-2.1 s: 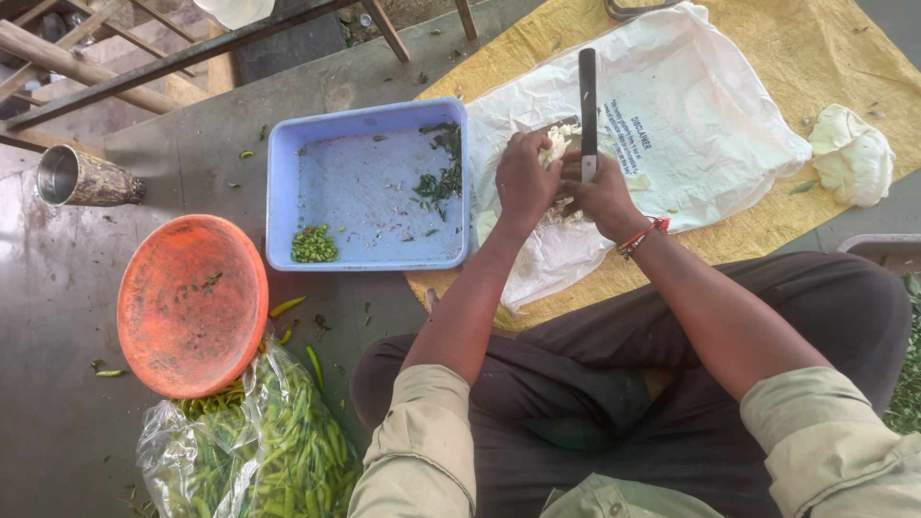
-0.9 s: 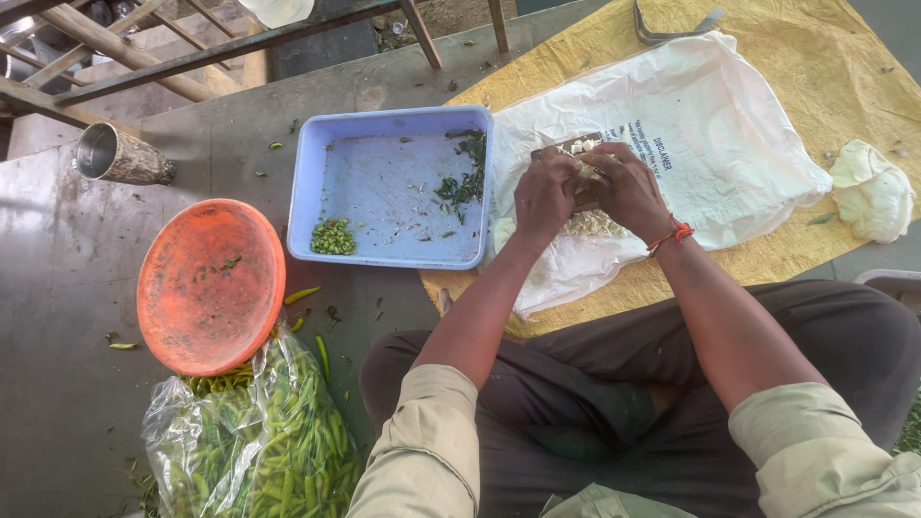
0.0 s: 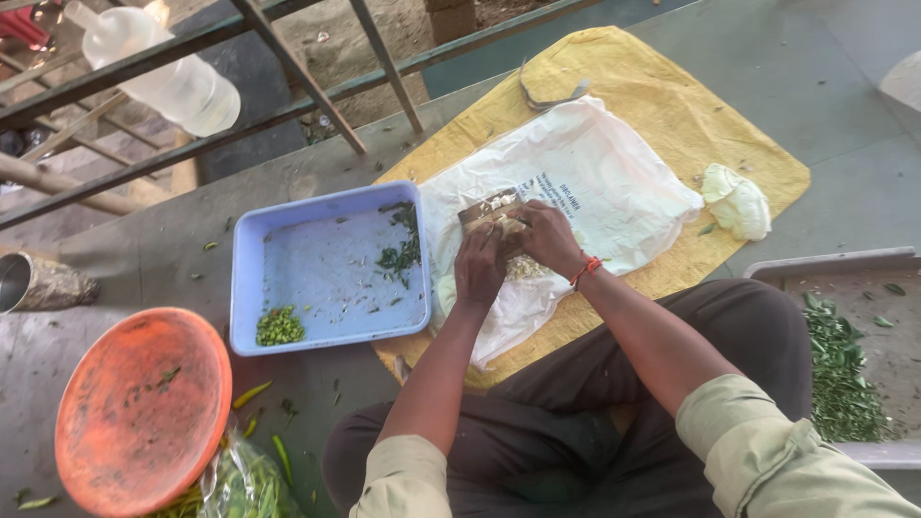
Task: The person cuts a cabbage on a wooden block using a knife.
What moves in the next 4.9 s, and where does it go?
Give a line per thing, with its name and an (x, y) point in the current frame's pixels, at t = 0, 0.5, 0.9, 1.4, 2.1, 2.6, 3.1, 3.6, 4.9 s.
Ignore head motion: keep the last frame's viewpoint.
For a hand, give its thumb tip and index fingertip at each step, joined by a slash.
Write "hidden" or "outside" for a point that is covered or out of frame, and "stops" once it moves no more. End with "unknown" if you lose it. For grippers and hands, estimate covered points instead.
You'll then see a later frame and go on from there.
kitchen knife with dark blade: (504, 217) (521, 213) (526, 218) (542, 214) (526, 217) (524, 213) (524, 213) (524, 214) (514, 219)
left hand: (499, 242)/(500, 224) (504, 240)/(507, 222) (508, 241)/(509, 223) (508, 230)/(511, 222) (496, 222)/(500, 212) stops
right hand: (516, 233)/(510, 213) (524, 233)/(520, 210) (524, 233)/(524, 213) (540, 229)/(551, 215) (540, 258)/(545, 252) (531, 250)/(539, 245) (530, 249)/(539, 249) (534, 256)/(543, 252) (525, 267)/(534, 246)

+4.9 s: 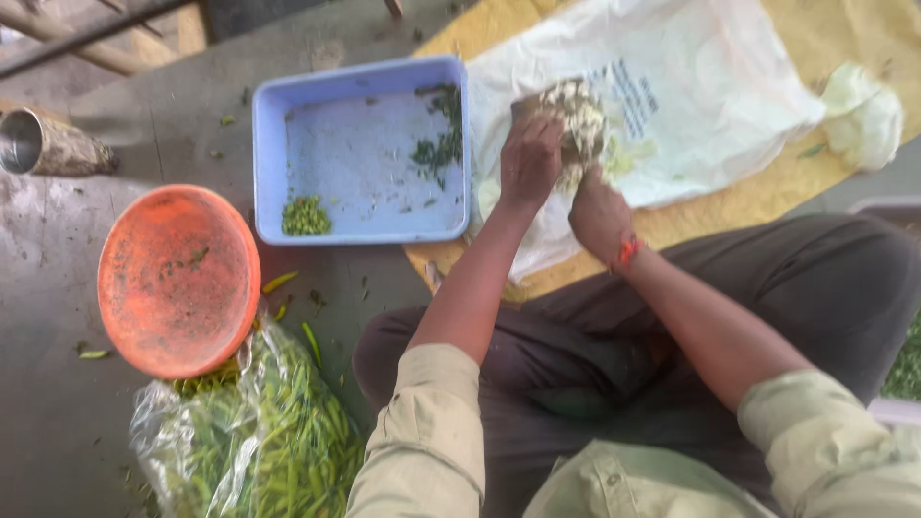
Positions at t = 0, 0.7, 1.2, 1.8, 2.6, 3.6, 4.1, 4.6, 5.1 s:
kitchen knife with dark blade: (581, 141) (575, 139) (561, 127) (574, 147) (571, 148) (551, 133) (549, 139) (565, 135) (564, 134)
left hand: (554, 142)/(560, 129) (556, 143)/(553, 139) (556, 148)/(551, 135) (551, 147)/(548, 140) (555, 147)/(550, 133) (544, 150)/(542, 139) (544, 151)/(543, 134) (554, 153)/(548, 139) (559, 149)/(554, 133)
right hand: (585, 200)/(599, 175) (581, 190)/(591, 175) (575, 174)/(586, 173) (582, 192)/(594, 193) (581, 191)/(589, 199) (571, 179)/(580, 165) (571, 188)/(576, 175) (578, 179)/(589, 178) (581, 184)/(587, 170)

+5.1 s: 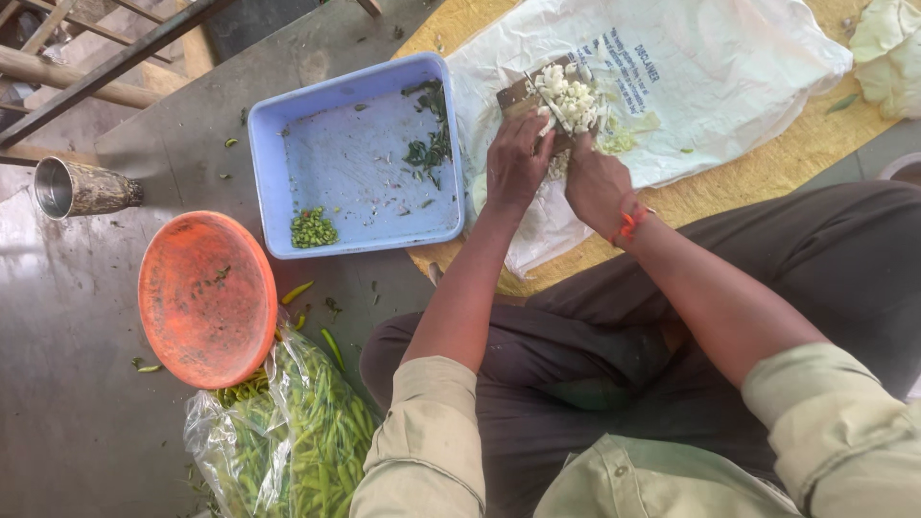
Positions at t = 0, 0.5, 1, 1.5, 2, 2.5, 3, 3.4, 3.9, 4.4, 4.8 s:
kitchen knife with dark blade: (558, 119) (552, 107) (562, 115) (553, 125) (558, 120) (551, 124) (536, 124) (536, 126) (531, 131) (541, 110) (577, 72)
left hand: (553, 138)/(545, 122) (544, 135)/(544, 121) (546, 127)/(544, 118) (540, 134)/(533, 126) (543, 126)/(539, 124) (536, 137)/(530, 133) (538, 133)/(534, 133) (535, 139)/(529, 135) (530, 140)/(528, 139) (512, 138)/(513, 127) (554, 132)/(538, 109)
right hand: (581, 171)/(588, 155) (576, 155)/(586, 149) (582, 166)/(587, 144) (577, 164)/(583, 149) (576, 169)/(578, 154) (572, 167)/(578, 154) (560, 172)/(568, 157) (560, 170)/(569, 163) (556, 177)/(566, 171) (562, 157)/(575, 158) (585, 124)/(603, 139)

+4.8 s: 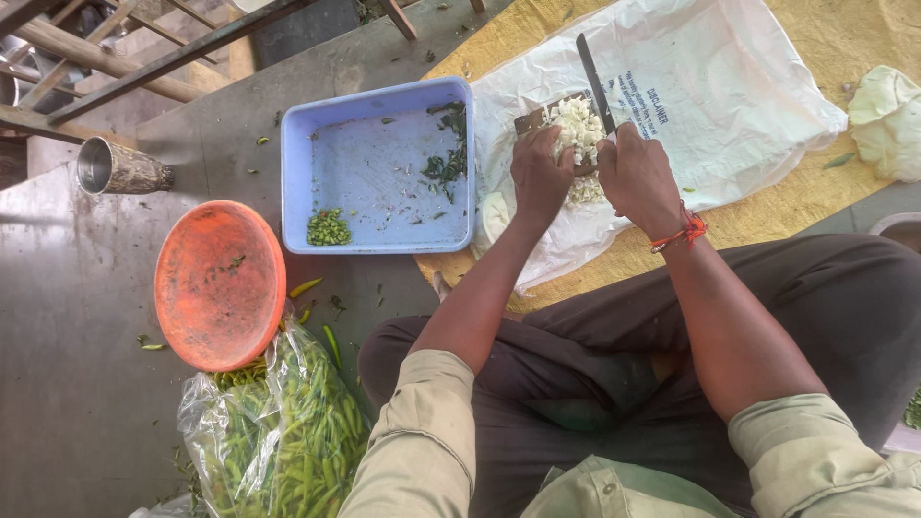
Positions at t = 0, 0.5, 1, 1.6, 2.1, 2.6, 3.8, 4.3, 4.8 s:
kitchen knife with dark blade: (599, 94) (571, 134) (571, 132) (583, 135) (587, 145) (577, 136) (583, 159) (578, 157) (571, 147)
left hand: (572, 148)/(559, 126) (565, 162)/(562, 138) (561, 157)/(563, 152) (557, 154)/(564, 153) (558, 150)/(562, 152) (559, 156)/(561, 148) (554, 149)/(560, 142) stops
right hand: (602, 141)/(618, 157) (589, 177)/(601, 177) (593, 180)/(603, 176) (598, 177)/(609, 166) (589, 178)/(603, 167) (586, 188)/(595, 181) (591, 204)/(608, 179) (589, 202)/(604, 197) (581, 195)/(595, 192)

